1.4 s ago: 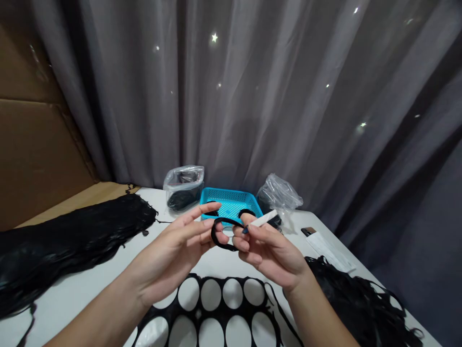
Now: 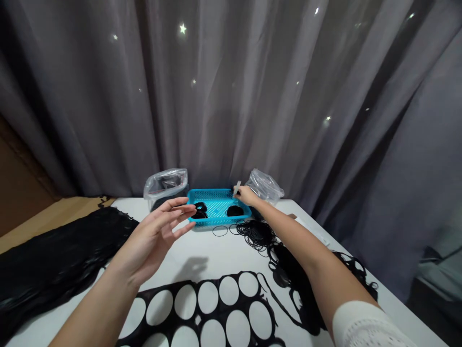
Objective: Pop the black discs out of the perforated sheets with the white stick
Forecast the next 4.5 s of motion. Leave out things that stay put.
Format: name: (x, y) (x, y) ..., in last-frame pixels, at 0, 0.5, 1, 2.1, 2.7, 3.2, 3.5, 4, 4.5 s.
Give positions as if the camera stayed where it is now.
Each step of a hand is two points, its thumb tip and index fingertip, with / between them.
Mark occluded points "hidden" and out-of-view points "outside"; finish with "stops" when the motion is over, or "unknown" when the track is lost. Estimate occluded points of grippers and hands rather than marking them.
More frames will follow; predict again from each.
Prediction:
white stick: (238, 187) (239, 195) (257, 206) (370, 233) (327, 235) (329, 238) (331, 237) (333, 242) (329, 263)
black perforated sheet with empty holes: (202, 313) (202, 313) outside (308, 271) hidden hidden hidden hidden hidden
thin black ring: hidden hidden hidden hidden (244, 219) (246, 218) (237, 199) hidden hidden
left hand: (185, 209)/(187, 200) (181, 209)/(187, 201) (194, 318)/(194, 297) (249, 232)/(245, 226) (248, 230)/(245, 223) (246, 222)/(245, 223) (242, 200)/(239, 196) (210, 215)/(207, 209) (102, 255)/(98, 246)
right hand: (234, 197)/(235, 198) (236, 207)/(238, 209) (250, 215)/(246, 215) (338, 241)/(331, 241) (314, 238)/(309, 241) (313, 237)/(311, 243) (314, 236)/(313, 243) (310, 246)/(310, 249) (309, 248)/(293, 247)

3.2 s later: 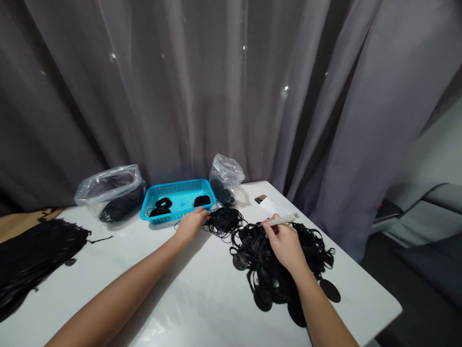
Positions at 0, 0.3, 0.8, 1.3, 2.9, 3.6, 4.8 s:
white stick: (280, 221) (282, 220) (286, 224) (273, 248) hidden (216, 277) (230, 259)
black perforated sheet with discs: hidden hidden hidden hidden hidden (151, 346) (131, 343)
thin black ring: (209, 211) (200, 193) hidden hidden hidden hidden hidden
left hand: (208, 215)/(209, 217) (205, 193)/(203, 189) (166, 215)/(165, 209) (26, 283)/(23, 274) unknown
right hand: (265, 222)/(265, 229) (266, 221)/(267, 228) (264, 232)/(267, 234) (252, 237)/(244, 237) unknown

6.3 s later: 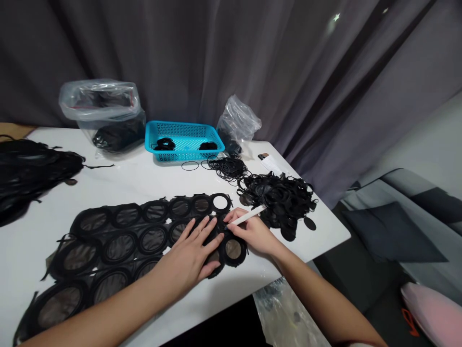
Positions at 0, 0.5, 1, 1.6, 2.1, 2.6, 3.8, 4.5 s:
white stick: (247, 216) (264, 197) (260, 247) (258, 251) (290, 222) (240, 252) (232, 218) (221, 224)
black disc: (224, 227) (247, 197) hidden hidden hidden hidden hidden hidden
black disc: (233, 249) (233, 249) (234, 252) (233, 253) (262, 222) hidden hidden hidden
left hand: (217, 262)/(225, 236) (218, 261)/(225, 236) (220, 296)/(231, 263) (218, 295)/(233, 264) (217, 297)/(231, 265) (194, 316)/(214, 277) (195, 289)/(206, 249) (191, 272)/(204, 244)
right hand: (229, 224)/(235, 229) (250, 201)/(246, 205) (239, 254)/(244, 262) (237, 259)/(237, 265) (269, 220)/(265, 224) (218, 263)/(214, 268) (220, 217)/(216, 220) (205, 235)/(205, 240)

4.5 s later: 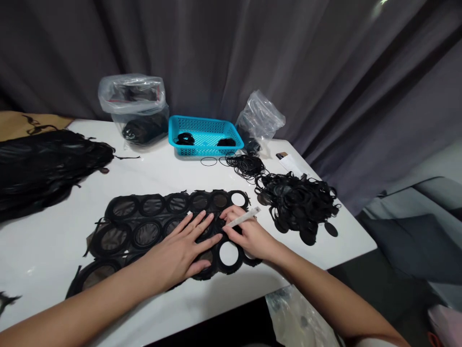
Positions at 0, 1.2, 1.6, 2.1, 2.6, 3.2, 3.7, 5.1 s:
white stick: (241, 219) (234, 192) (234, 200) (227, 178) (213, 192) (221, 178) (216, 218) (223, 248)
black disc: (219, 200) (217, 198) (216, 198) (212, 185) hidden hidden hidden hidden
black disc: (199, 202) (199, 202) (199, 202) (199, 202) (195, 202) (209, 188) hidden hidden
right hand: (225, 229)/(224, 233) (220, 201)/(221, 205) (218, 206)/(216, 208) (217, 183)/(217, 188) (198, 204)/(201, 209) (213, 184)/(212, 191) (201, 231)/(200, 236) (208, 247)/(205, 254)

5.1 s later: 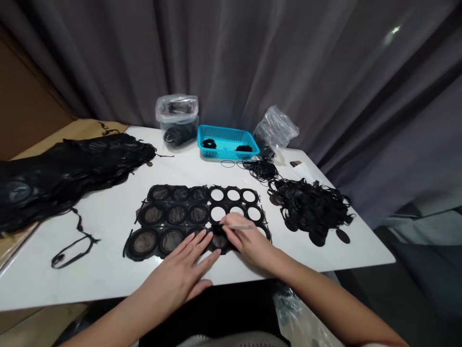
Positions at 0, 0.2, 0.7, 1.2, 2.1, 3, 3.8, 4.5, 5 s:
white stick: (238, 227) (239, 233) (238, 233) (254, 214) (213, 230) (235, 186) (208, 206) (208, 185) (207, 185)
black disc: (219, 238) (218, 241) (218, 241) (232, 218) hidden hidden hidden hidden hidden
black disc: hidden hidden hidden hidden (195, 242) (217, 198) hidden hidden hidden
left hand: (209, 275)/(221, 250) (212, 286)/(222, 256) (212, 285)/(221, 256) (210, 283)/(221, 256) (184, 287)/(194, 260) (188, 284)/(194, 256) (185, 248)/(195, 229) (190, 225)/(193, 209) (188, 226)/(196, 208)
right hand: (227, 225)/(224, 230) (222, 243)/(220, 249) (223, 242)/(221, 247) (239, 217)/(233, 220) (196, 247)/(199, 252) (216, 196)/(216, 203) (195, 218)/(197, 223) (201, 189)/(200, 194) (196, 195)/(198, 199)

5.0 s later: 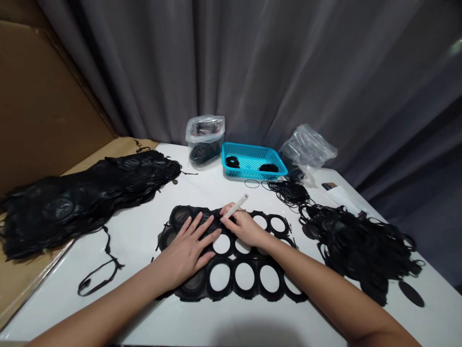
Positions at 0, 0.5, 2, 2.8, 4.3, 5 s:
white stick: (235, 207) (235, 212) hidden (389, 230) (226, 183) (193, 208)
black disc: (219, 217) (223, 213) (220, 213) (348, 230) hidden hidden
black disc: (204, 219) (204, 219) (204, 219) (204, 219) (219, 186) hidden
left hand: (213, 252)/(222, 231) (212, 252)/(222, 232) (211, 251)/(221, 231) (190, 248)/(194, 221) (192, 249)/(196, 229) (178, 250)/(178, 230)
right hand: (222, 218)/(224, 222) (227, 212)/(224, 217) (222, 220)/(218, 223) (354, 224)/(353, 229) (218, 188)/(217, 193) (179, 223)/(182, 224)

